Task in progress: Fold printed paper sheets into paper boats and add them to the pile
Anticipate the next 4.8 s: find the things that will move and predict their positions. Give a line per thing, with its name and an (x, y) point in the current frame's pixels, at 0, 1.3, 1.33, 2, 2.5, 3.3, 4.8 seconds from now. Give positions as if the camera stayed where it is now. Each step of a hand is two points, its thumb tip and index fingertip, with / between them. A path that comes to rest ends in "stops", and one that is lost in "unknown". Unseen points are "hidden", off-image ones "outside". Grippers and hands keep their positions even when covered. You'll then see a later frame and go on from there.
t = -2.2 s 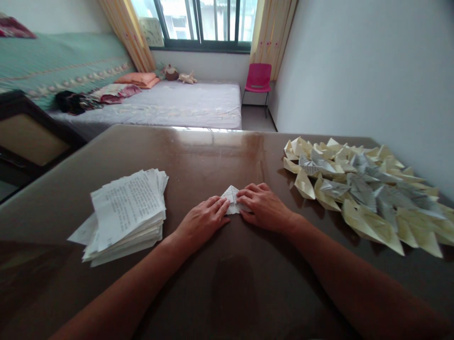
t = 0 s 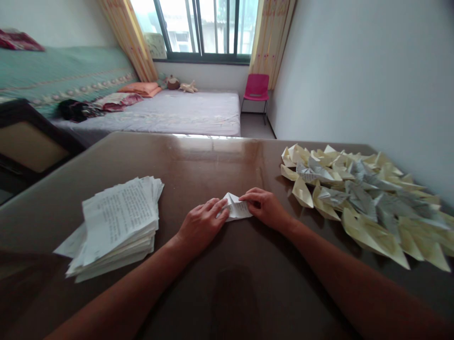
left hand: (223, 218)/(228, 212) (219, 207)/(221, 206) (219, 207)/(221, 205) (231, 222)/(239, 211) (231, 224)/(237, 213) (231, 224)/(237, 213) (221, 219)/(225, 216)

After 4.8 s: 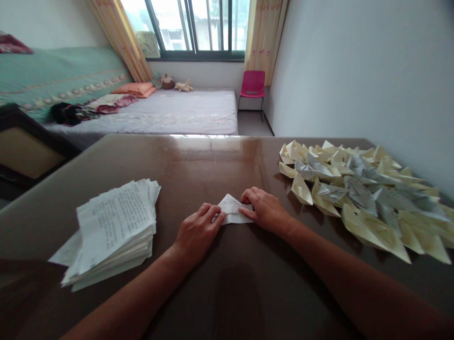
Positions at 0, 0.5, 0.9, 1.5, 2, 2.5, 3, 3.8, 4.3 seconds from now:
folded white printed paper sheet: (231, 211) (234, 211) (235, 211) (230, 197) (229, 200) (231, 204) (232, 202) stops
left hand: (220, 221)/(224, 217) (224, 219)/(230, 211) (228, 217)/(232, 210) (232, 212)/(236, 205) (221, 200)/(223, 198) (228, 222)/(232, 213) (219, 206)/(223, 202) (223, 213)/(237, 205) (228, 221)/(239, 210)
right hand: (242, 209)/(245, 203) (245, 207)/(250, 204) (246, 209)/(248, 210) (239, 207)/(235, 196) (235, 219)/(230, 189) (242, 213)/(236, 212) (248, 202)/(249, 204) (246, 200)/(253, 202) (254, 220)/(245, 206)

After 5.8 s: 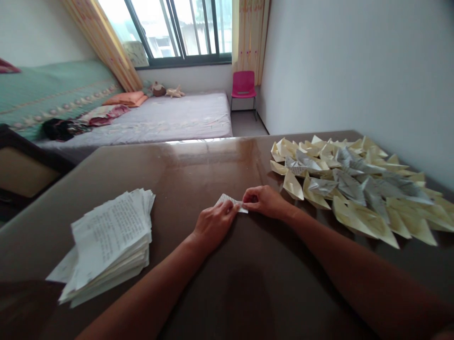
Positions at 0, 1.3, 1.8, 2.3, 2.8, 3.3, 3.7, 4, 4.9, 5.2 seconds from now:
folded white printed paper sheet: (230, 203) (235, 204) (237, 205) (229, 208) (227, 209) (226, 208) (227, 208) (229, 207) (231, 202) (239, 204)
left hand: (233, 215)/(239, 207) (234, 208)/(236, 196) (235, 208)/(235, 208) (234, 210)/(230, 199) (231, 204)/(228, 204) (231, 202)/(226, 204) (232, 203)/(228, 204) (230, 200)/(228, 197) (242, 219)/(242, 218) (232, 221)/(236, 223)
right hand: (243, 206)/(245, 205) (243, 202)/(248, 204) (242, 206)/(245, 206) (242, 207)/(243, 205) (241, 205)/(240, 203) (242, 200)/(241, 199) (239, 205)/(239, 208) (241, 204)/(248, 212) (244, 212)/(250, 223) (247, 199)/(249, 207)

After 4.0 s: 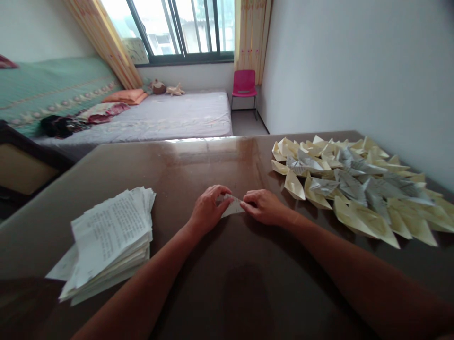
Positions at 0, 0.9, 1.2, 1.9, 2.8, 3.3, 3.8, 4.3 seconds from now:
folded white printed paper sheet: (231, 206) (232, 201) (240, 203) (237, 207) stops
left hand: (231, 199)/(229, 196) (243, 218)/(243, 217) (233, 219)/(237, 222) (238, 210)/(235, 202) (231, 202)/(232, 198) (230, 202)/(231, 197) (232, 202)/(231, 199) (235, 208)/(237, 196)
right hand: (242, 203)/(249, 211) (245, 211)/(252, 222) (248, 198)/(250, 206) (243, 194)/(241, 194) (242, 196)/(236, 195) (243, 201)/(236, 198) (242, 204)/(232, 200) (250, 197)/(237, 196)

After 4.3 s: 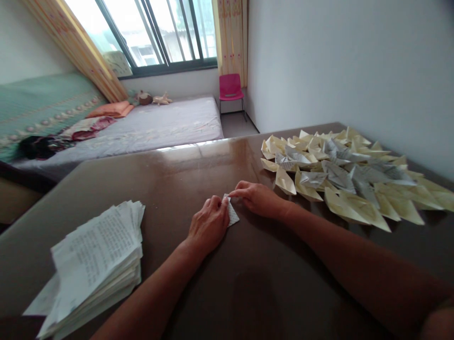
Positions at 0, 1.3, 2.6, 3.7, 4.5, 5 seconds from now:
folded white printed paper sheet: (231, 212) (233, 222) (240, 226) (234, 210) (228, 211) (227, 215)
left hand: (228, 212)/(229, 199) (217, 211)/(216, 208) (224, 211)/(221, 215) (222, 205)/(215, 215) (218, 209)/(220, 205) (216, 219)/(220, 218)
right hand: (242, 199)/(229, 199) (233, 217)/(223, 211) (224, 212)/(224, 213) (232, 216)/(220, 204) (236, 203)/(230, 199) (241, 217)/(231, 220)

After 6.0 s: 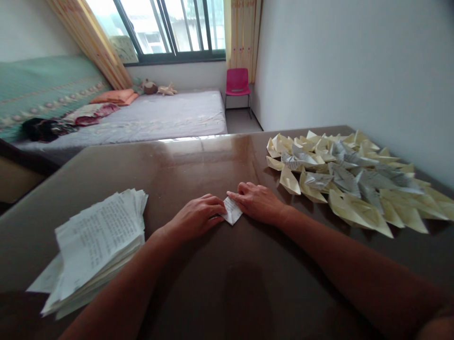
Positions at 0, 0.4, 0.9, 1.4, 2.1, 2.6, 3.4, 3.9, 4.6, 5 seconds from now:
folded white printed paper sheet: (231, 211) (233, 210) (230, 210) (230, 210) (229, 210) (231, 209) (230, 209) (230, 215) (234, 223) (234, 223)
left hand: (225, 218)/(230, 217) (225, 216)/(229, 216) (221, 210)/(224, 211) (223, 201)/(225, 199) (224, 206)/(225, 207) (218, 210)/(226, 211) (222, 208)/(224, 206) (225, 212)/(228, 195) (226, 223)/(223, 214) (227, 225)/(224, 215)
right hand: (237, 203)/(228, 194) (239, 224)/(234, 211) (237, 206)/(237, 207) (235, 200)/(237, 198) (234, 201)/(236, 201) (247, 210)/(240, 211) (234, 206)/(235, 200) (233, 210)/(224, 203) (235, 199)/(227, 194) (234, 198)/(227, 195)

